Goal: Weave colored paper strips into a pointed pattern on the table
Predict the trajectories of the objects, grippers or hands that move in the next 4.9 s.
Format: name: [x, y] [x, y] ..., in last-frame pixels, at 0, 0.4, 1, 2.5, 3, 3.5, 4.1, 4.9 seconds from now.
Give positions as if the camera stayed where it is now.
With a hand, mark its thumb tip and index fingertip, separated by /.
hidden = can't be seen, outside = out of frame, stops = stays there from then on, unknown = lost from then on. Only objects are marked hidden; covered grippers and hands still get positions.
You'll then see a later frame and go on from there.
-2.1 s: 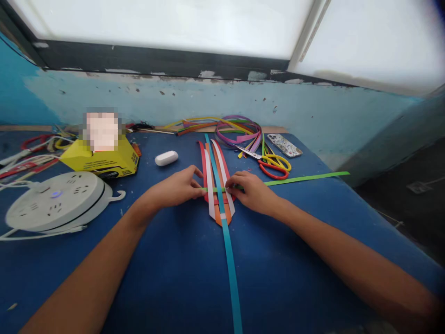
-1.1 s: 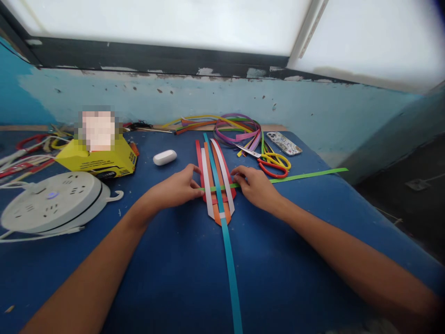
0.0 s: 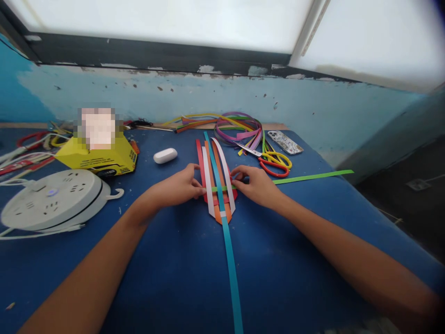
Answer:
green paper strip: [278, 182] [285, 186] [241, 200] [245, 198] [245, 198] [245, 199] [247, 194] [267, 191]
left hand: [210, 191]/[204, 171] [210, 199]/[207, 170] [209, 207]/[207, 174] [208, 202]/[205, 169] [208, 202]/[205, 169] [209, 202]/[205, 168] [204, 207]/[205, 170] [225, 198]/[228, 183]
right hand: [235, 182]/[230, 178] [236, 187]/[230, 185] [238, 195]/[234, 193] [236, 188]/[236, 189] [236, 188]/[236, 189] [235, 189]/[236, 190] [254, 201]/[255, 199] [283, 184]/[281, 183]

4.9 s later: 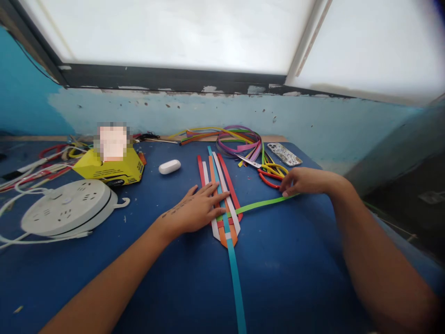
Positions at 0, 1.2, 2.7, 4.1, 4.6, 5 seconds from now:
green paper strip: [268, 202] [250, 196] [309, 206] [302, 202] [295, 204] [248, 207]
left hand: [225, 209]/[229, 194] [222, 201]/[228, 190] [226, 200]/[223, 188] [216, 200]/[222, 186] [212, 192]/[217, 179] [212, 191]/[211, 175]
right hand: [283, 195]/[281, 194] [252, 195]/[256, 200] [242, 200]/[237, 199] [241, 204]/[243, 205] [241, 196]/[233, 199] [250, 213]/[249, 205]

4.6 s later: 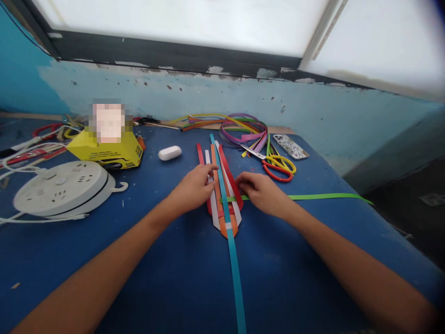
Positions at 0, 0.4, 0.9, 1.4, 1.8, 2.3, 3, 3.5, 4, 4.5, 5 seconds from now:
green paper strip: [299, 198] [249, 198] [327, 195] [294, 198] [293, 197] [290, 198] [290, 197] [289, 198] [288, 199] [283, 200] [282, 196]
pointed multicolored paper weave: [224, 196] [223, 196] [223, 195] [221, 190] [221, 190] [221, 182] [217, 185] [217, 186] stops
left hand: [212, 181]/[218, 168] [212, 180]/[212, 163] [212, 188]/[214, 167] [213, 191]/[216, 168] [216, 194]/[218, 169] [215, 194]/[220, 172] [212, 198]/[224, 178] [204, 197]/[224, 177] [208, 196]/[220, 171] [200, 211]/[196, 206] [203, 205]/[200, 208]
right hand: [242, 186]/[234, 189] [251, 204]/[250, 196] [252, 200]/[248, 199] [222, 201]/[221, 198] [222, 201]/[222, 202] [225, 201]/[221, 204] [215, 198]/[215, 199] [218, 197]/[214, 200] [222, 202]/[210, 201] [220, 206]/[217, 206] [216, 206]/[214, 203]

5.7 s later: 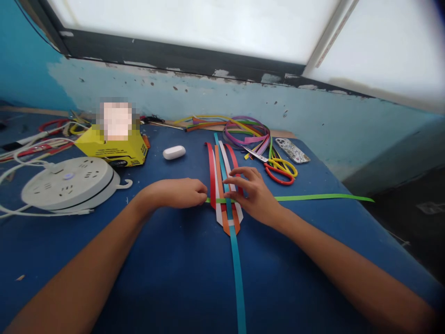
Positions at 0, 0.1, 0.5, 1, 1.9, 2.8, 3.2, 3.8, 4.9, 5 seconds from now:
green paper strip: [285, 199] [284, 199] [277, 195] [289, 194] [250, 204] [302, 197] [293, 195] [281, 193] [272, 194] [272, 193]
left hand: [204, 199]/[199, 207] [202, 201]/[197, 208] [187, 201]/[184, 206] [206, 200]/[203, 196] [205, 210]/[201, 211] [227, 219]/[232, 182] [227, 210]/[228, 176] [208, 199]/[218, 174] [217, 218]/[217, 211] [214, 215]/[216, 210]
right hand: [225, 193]/[222, 185] [222, 206]/[222, 193] [222, 217]/[232, 200] [234, 189]/[239, 193] [244, 215]/[247, 207] [239, 210]/[250, 203] [239, 201]/[234, 186] [233, 209]/[227, 203] [230, 210]/[232, 212] [230, 210]/[232, 212]

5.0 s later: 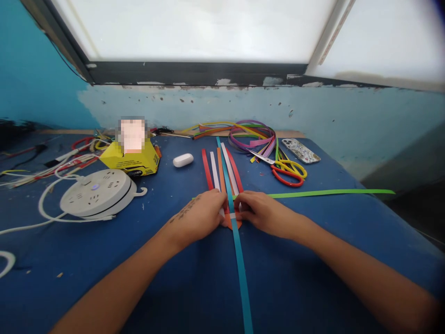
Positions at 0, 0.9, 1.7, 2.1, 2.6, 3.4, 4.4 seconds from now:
green paper strip: [280, 196] [285, 195] [225, 202] [225, 200] [225, 201] [227, 203] [227, 205]
left hand: [223, 218]/[225, 213] [206, 193]/[203, 189] [157, 213]/[163, 212] [203, 213]/[206, 206] [218, 201]/[214, 192] [221, 202]/[218, 193] [220, 202]/[216, 185]
right hand: [238, 214]/[240, 215] [236, 217]/[236, 213] [235, 216]/[238, 216] [237, 215]/[238, 215] [244, 207]/[235, 212] [242, 202]/[233, 200] [243, 202]/[234, 199]

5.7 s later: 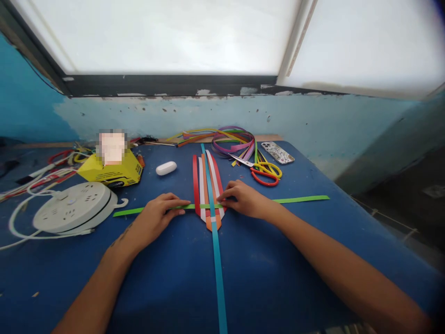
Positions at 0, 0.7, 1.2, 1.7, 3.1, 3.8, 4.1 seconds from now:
left hand: [186, 208]/[191, 205] [201, 208]/[204, 197] [203, 210]/[204, 200] [203, 209]/[205, 201] [203, 208]/[206, 200] [195, 207]/[204, 199] [198, 208]/[202, 201]

